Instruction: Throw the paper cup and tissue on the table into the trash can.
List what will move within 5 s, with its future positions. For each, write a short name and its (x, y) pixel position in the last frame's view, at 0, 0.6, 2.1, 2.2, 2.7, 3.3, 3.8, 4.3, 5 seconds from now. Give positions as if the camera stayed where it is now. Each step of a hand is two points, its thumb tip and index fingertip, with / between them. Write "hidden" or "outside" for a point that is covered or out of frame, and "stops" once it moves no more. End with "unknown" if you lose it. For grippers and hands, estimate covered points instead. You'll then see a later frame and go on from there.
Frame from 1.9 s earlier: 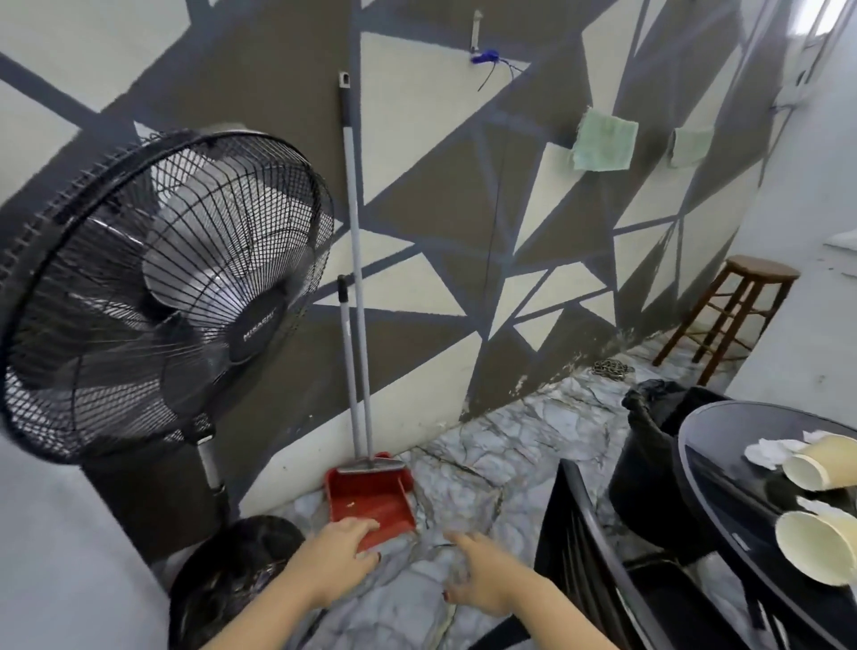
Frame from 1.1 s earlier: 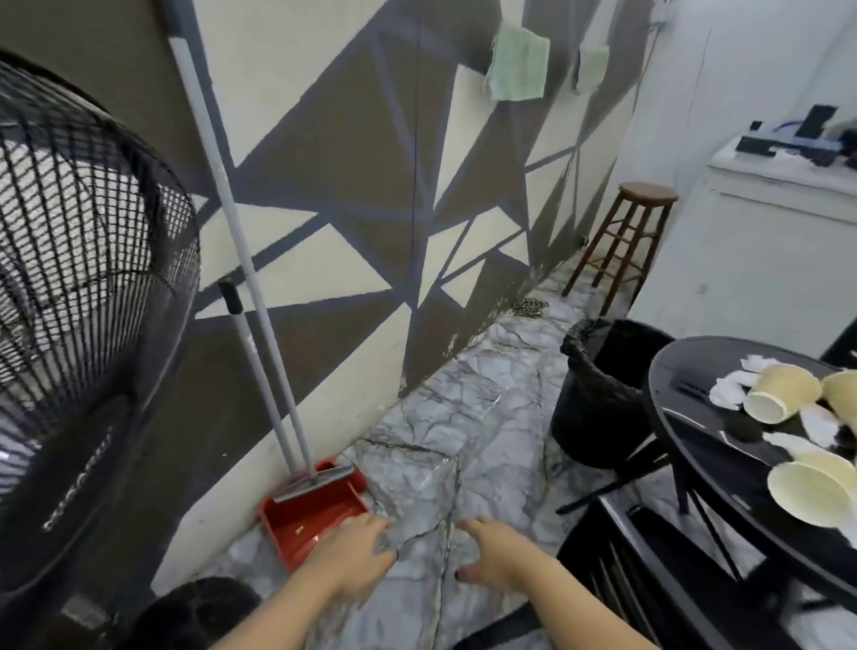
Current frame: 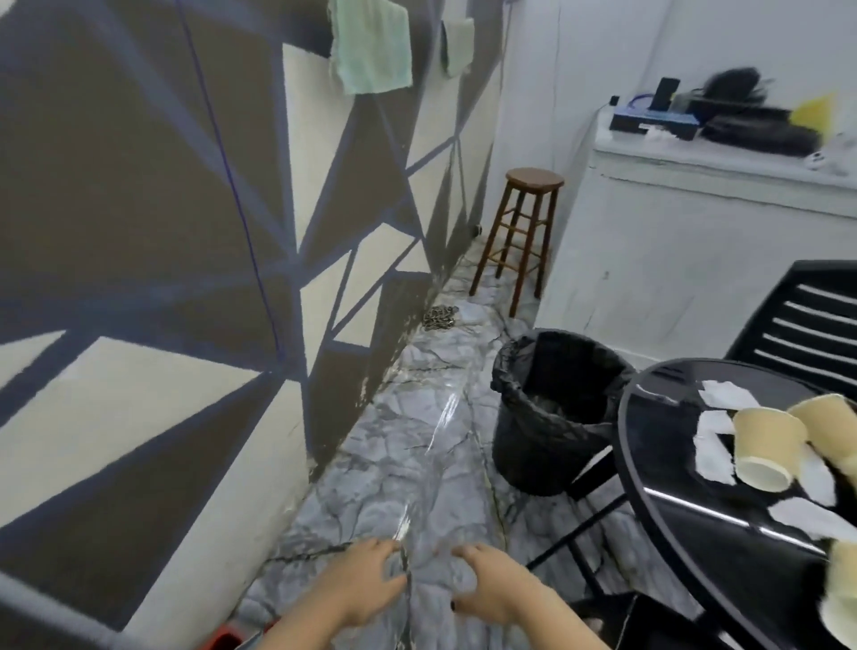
tan paper cup: (767, 448) (767, 448) (767, 448) (770, 450) (784, 460) (773, 445) (681, 359) (580, 287) (561, 291)
tan paper cup: (842, 594) (842, 594) (842, 594) (842, 594) (852, 578) (853, 561) (754, 407) (619, 308) (594, 318)
left hand: (414, 572)/(408, 539) (469, 448)/(476, 435) (819, 449)/(838, 460) (808, 461)/(820, 460) (794, 476)/(826, 442) (789, 462)/(810, 426) (699, 374)/(702, 332) (596, 292)/(589, 266) (575, 293)/(567, 278)
right hand: (442, 599)/(449, 544) (494, 479)/(512, 456) outside outside (831, 540)/outside (829, 527)/outside (734, 390)/(796, 376) (607, 301)/(640, 286) (586, 312)/(613, 306)

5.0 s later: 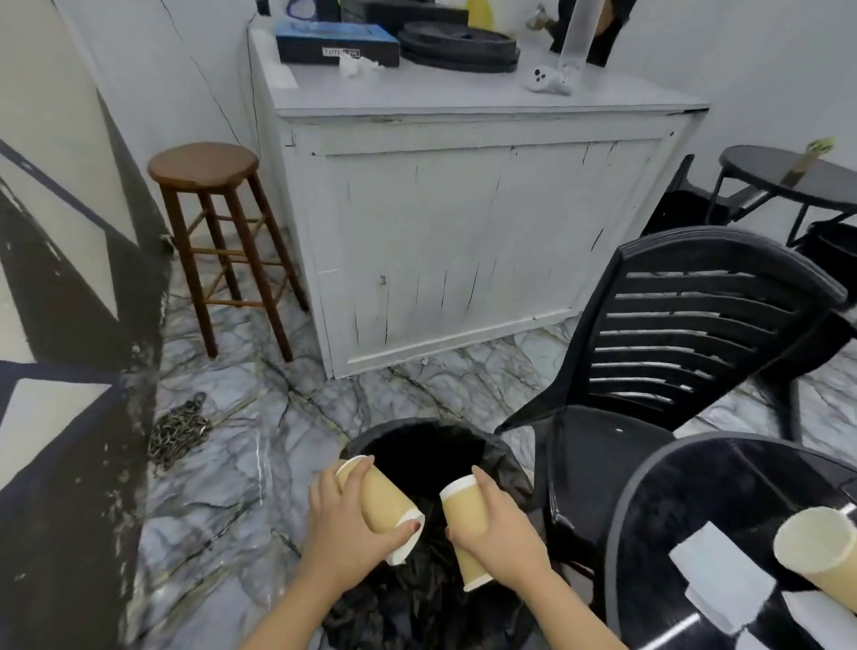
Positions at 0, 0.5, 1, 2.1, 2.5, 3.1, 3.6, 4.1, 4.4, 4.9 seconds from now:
tan paper cup: (383, 504) (399, 544) (415, 518) stops
tan paper cup: (466, 525) (461, 567) (447, 543) stops
tan paper cup: (820, 547) (820, 547) (820, 547) (820, 547) (820, 547) outside outside outside (738, 511) (435, 472)
tan paper cup: outside outside outside outside outside outside outside outside outside (509, 470)
left hand: (419, 523)/(374, 451) (420, 571)/(399, 498) (429, 534)/(401, 468) outside outside outside outside outside (792, 554)/(773, 477) (459, 495)/(442, 437)
right hand: (447, 522)/(475, 458) (430, 542)/(466, 508) (440, 519)/(473, 480) outside outside outside outside outside (832, 552)/(854, 471) (491, 486)/(510, 418)

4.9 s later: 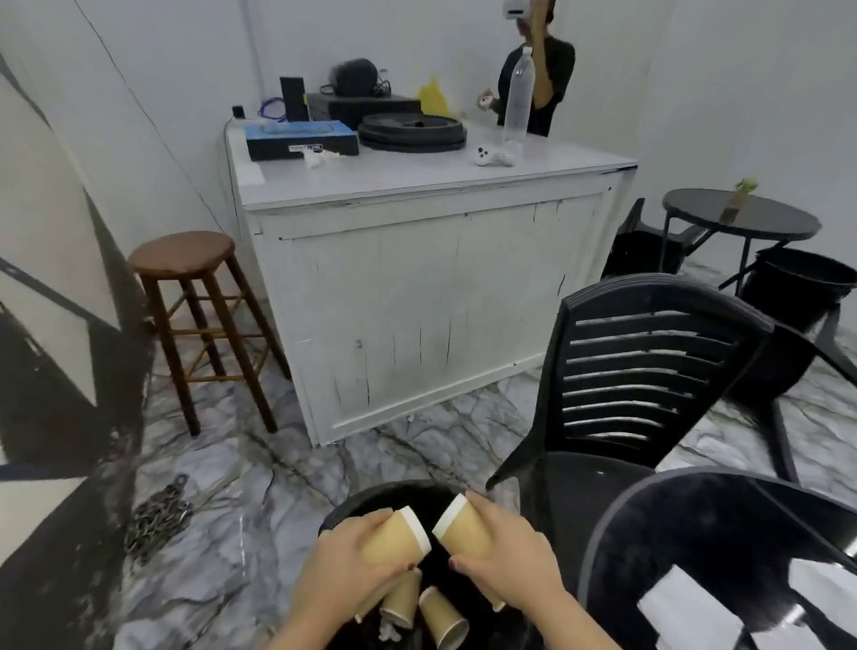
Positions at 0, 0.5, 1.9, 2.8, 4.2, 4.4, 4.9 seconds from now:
tan paper cup: (394, 543) (385, 613) outside stops
tan paper cup: (465, 533) (440, 603) outside stops
square white tissue: (688, 610) (688, 610) (688, 610) (688, 610) outside outside (483, 598)
long white tissue strip: (787, 638) (787, 638) (787, 638) (787, 638) outside outside (564, 622)
left hand: (414, 565)/(399, 505) (393, 599)/(374, 560) (559, 580)/(538, 524) outside/(735, 616) outside outside (486, 619)/(511, 597)
right hand: (448, 551)/(465, 479) (419, 596)/(451, 551) (581, 585)/(612, 526) outside outside outside (549, 643)/(552, 620)

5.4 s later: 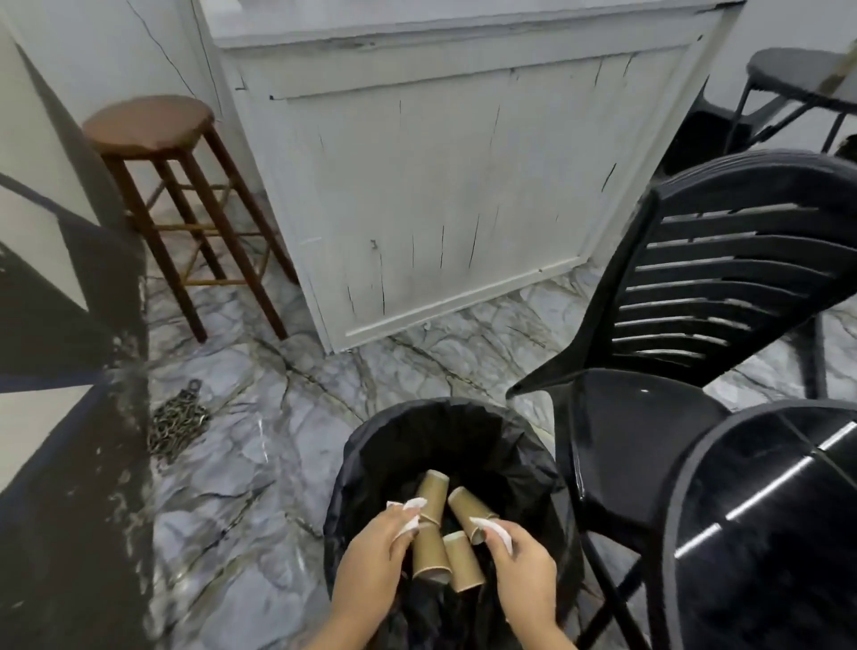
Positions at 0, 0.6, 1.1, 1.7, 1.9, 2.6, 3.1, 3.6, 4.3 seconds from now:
long white tissue strip: (493, 531) (464, 536) (459, 548) stops
left hand: (414, 527)/(431, 503) (437, 539)/(435, 506) (439, 533)/(433, 500) (531, 494)/(526, 448) (682, 550)/(662, 489) unknown
right hand: (481, 533)/(471, 527) (454, 540)/(472, 523) (460, 533)/(478, 513) (540, 508)/(573, 486) (697, 556)/(721, 515) outside outside outside outside

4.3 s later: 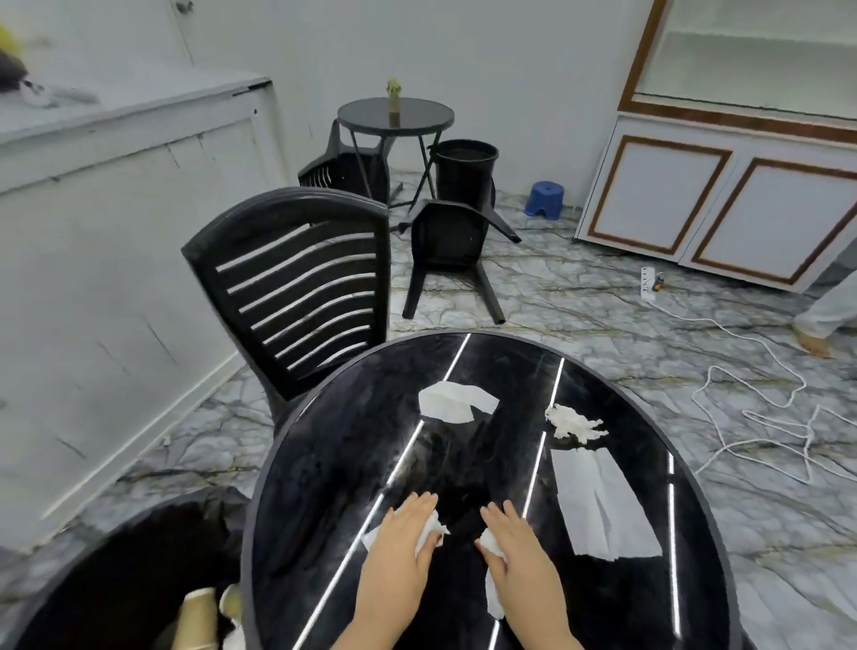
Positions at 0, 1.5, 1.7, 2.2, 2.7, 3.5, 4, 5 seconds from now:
tapered white tissue: (408, 529) outside outside outside stops
oval white tissue: (493, 563) outside outside outside stops
folded white tissue: (457, 401) (457, 401) (457, 401) (457, 401) (457, 401) (457, 401) (457, 401) (446, 453)
large white tissue: (603, 504) (603, 504) (603, 504) (603, 504) (603, 504) (603, 504) (603, 504) (563, 529)
left hand: (440, 534)/(446, 496) outside/(104, 648) outside (34, 612)/outside (204, 463)/(199, 404) (496, 431)/(483, 380) (493, 413)/(495, 378) (452, 460)/(474, 440)
right hand: (482, 525)/(476, 515) outside/(193, 596) outside/(185, 606) (19, 626)/(112, 534) (212, 469)/(289, 393) (604, 497)/(634, 453) (562, 479)/(603, 440) (530, 507)/(536, 487)

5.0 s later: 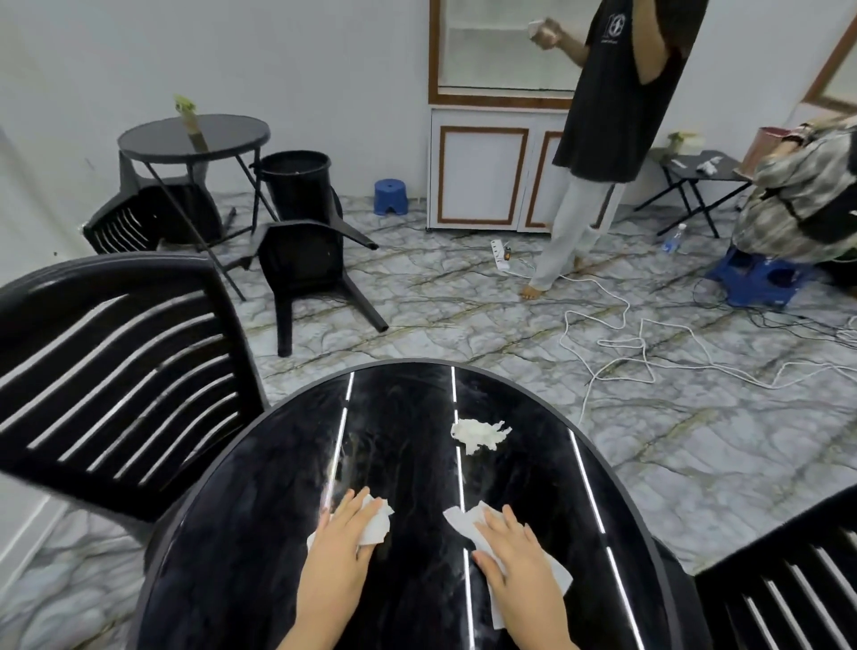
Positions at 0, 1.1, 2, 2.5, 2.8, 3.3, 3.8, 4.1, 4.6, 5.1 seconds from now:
folded white tissue: (364, 523) outside outside outside outside hidden hidden hidden hidden hidden
large white tissue: (502, 552) outside outside outside outside hidden hidden hidden hidden hidden
small crumpled tissue: (479, 434) (479, 434) (479, 434) (479, 434) (479, 434) (479, 434) (479, 434) (479, 434) (479, 434) (456, 440)
left hand: (373, 530)/(390, 496) outside outside outside outside outside (320, 596)/(314, 508) (390, 514)/(372, 471) (382, 498)/(360, 456) (382, 500)/(364, 465)
right hand: (466, 549)/(465, 519) outside outside outside outside outside (419, 535)/(434, 470) (462, 492)/(476, 443) (460, 441)/(484, 400) (439, 434)/(456, 403)

